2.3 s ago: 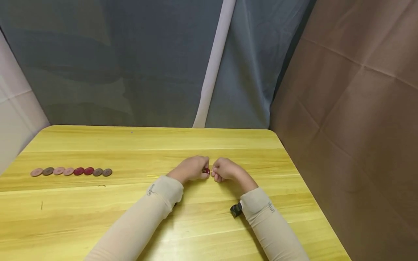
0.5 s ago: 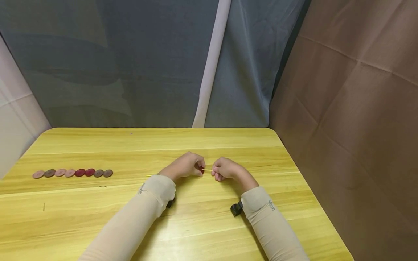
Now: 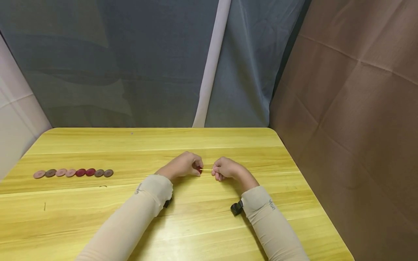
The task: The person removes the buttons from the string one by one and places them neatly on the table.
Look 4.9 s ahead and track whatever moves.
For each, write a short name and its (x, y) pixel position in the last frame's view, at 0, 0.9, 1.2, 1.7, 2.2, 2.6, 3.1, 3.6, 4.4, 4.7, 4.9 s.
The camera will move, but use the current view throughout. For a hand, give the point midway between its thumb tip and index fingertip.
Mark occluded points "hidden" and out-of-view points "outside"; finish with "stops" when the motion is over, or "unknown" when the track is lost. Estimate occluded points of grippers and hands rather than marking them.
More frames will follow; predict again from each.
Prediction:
dark red button: (200, 170) (195, 170) (190, 169) (184, 168) (179, 168) (176, 168) (170, 167) (162, 167) (148, 168) (143, 168) (139, 168)
yellow string: (207, 170) (204, 170) (202, 170) (199, 169) (197, 169) (195, 169) (193, 169) (188, 169) (182, 169) stops
left hand: (193, 172) (187, 171) (183, 171) (177, 170) (173, 169) (170, 169) (164, 169) (156, 168) (143, 169) (138, 169) (135, 169)

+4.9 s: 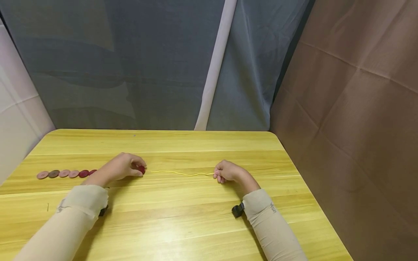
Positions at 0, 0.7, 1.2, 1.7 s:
dark red button: (141, 170) (128, 172) (123, 173) hidden
left hand: (137, 171) (124, 174) (118, 174) unknown

